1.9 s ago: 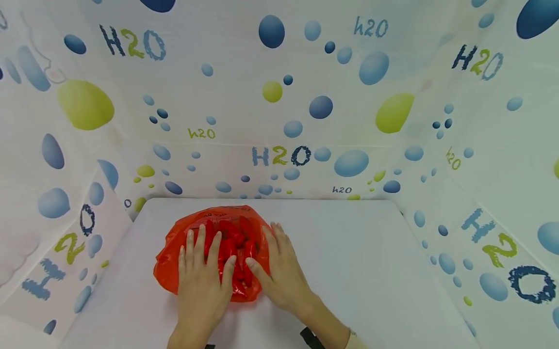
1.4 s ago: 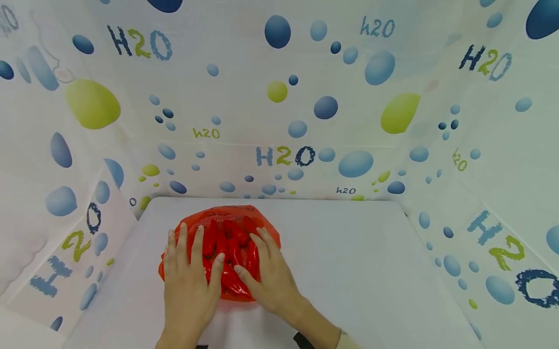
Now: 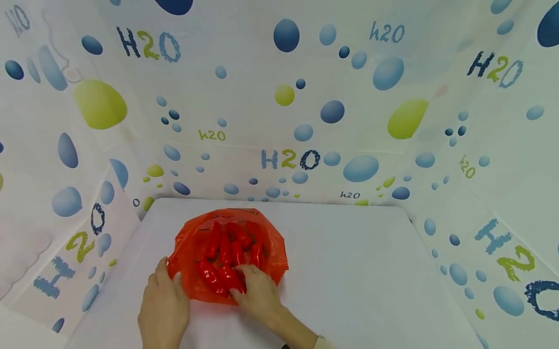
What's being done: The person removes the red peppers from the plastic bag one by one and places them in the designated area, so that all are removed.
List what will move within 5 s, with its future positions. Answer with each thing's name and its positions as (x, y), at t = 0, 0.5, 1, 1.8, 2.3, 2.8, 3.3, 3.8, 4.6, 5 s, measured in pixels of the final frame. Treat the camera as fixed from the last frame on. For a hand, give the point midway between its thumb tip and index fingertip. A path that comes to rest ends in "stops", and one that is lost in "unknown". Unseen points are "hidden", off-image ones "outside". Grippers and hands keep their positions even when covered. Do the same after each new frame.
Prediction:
red chili pepper: (231, 280) (232, 280) (231, 282) (233, 280) (237, 273) (244, 268) (258, 255) (275, 242) (298, 228) (307, 226)
left hand: (164, 268) (166, 275) (167, 276) (169, 275) (171, 274) (173, 273) stops
right hand: (226, 281) (231, 287) (233, 293) (233, 288) (236, 283) (241, 278) (254, 263) (269, 250) (292, 238) (300, 236)

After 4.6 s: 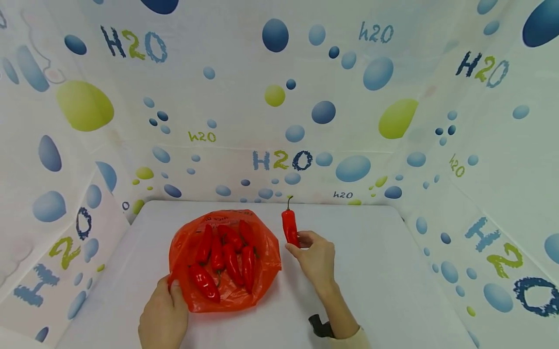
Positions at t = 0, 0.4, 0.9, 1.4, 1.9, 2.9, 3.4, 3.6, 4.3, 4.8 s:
red chili pepper: (290, 229) (298, 228) (308, 226) (314, 227) stops
right hand: (284, 239) (293, 237) (303, 235) (308, 235) (309, 236) (312, 231) (306, 221) (302, 220) (281, 229) (259, 245)

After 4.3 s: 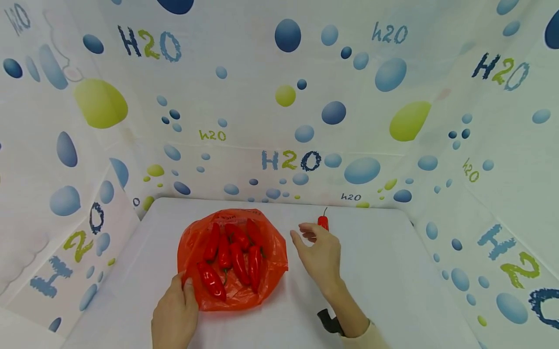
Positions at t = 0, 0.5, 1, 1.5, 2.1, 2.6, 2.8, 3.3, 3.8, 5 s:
red chili pepper: (255, 265) (255, 265) (255, 265) (255, 265) (254, 261) (254, 261) (254, 261) (253, 260) (255, 257) (284, 234)
right hand: (288, 229) (266, 245) (249, 259) (247, 264) (250, 267) (248, 276) (249, 278) (247, 271) (248, 269) (270, 243)

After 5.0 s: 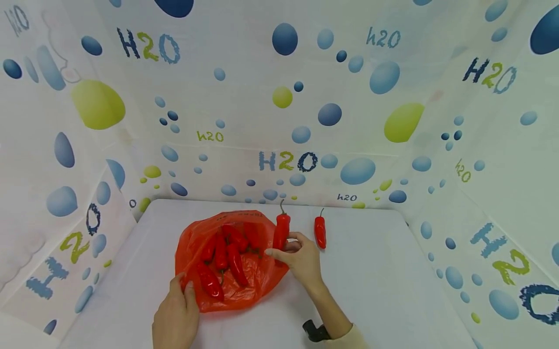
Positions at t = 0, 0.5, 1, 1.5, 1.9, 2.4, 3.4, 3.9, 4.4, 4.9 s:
red chili pepper: (281, 234) (297, 227) (312, 221) (324, 220) (333, 222) (332, 223) (331, 225) (328, 227) stops
right hand: (268, 243) (282, 234) (299, 227) (316, 224) (325, 226) stops

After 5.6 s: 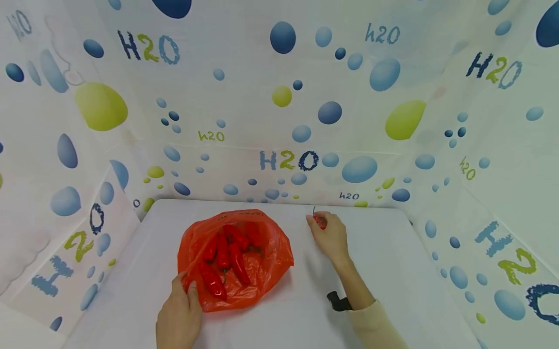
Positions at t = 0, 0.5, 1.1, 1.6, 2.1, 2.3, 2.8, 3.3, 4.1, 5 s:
right hand: (305, 215) (276, 223) (246, 246) (234, 259) (231, 268) (230, 268) (228, 274) (228, 279) (226, 277) (234, 264)

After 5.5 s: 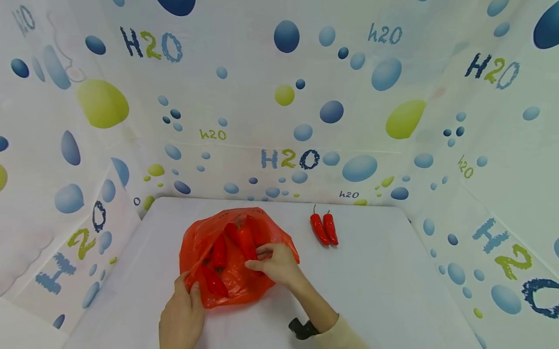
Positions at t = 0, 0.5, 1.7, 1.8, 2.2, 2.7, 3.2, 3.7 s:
red chili pepper: (248, 246) (259, 242) (293, 226) (297, 226) (310, 222) (325, 222) (336, 223) (340, 225)
right hand: (244, 258) (253, 252) (287, 233) (291, 232) (303, 228) (319, 228) (330, 228) (335, 232)

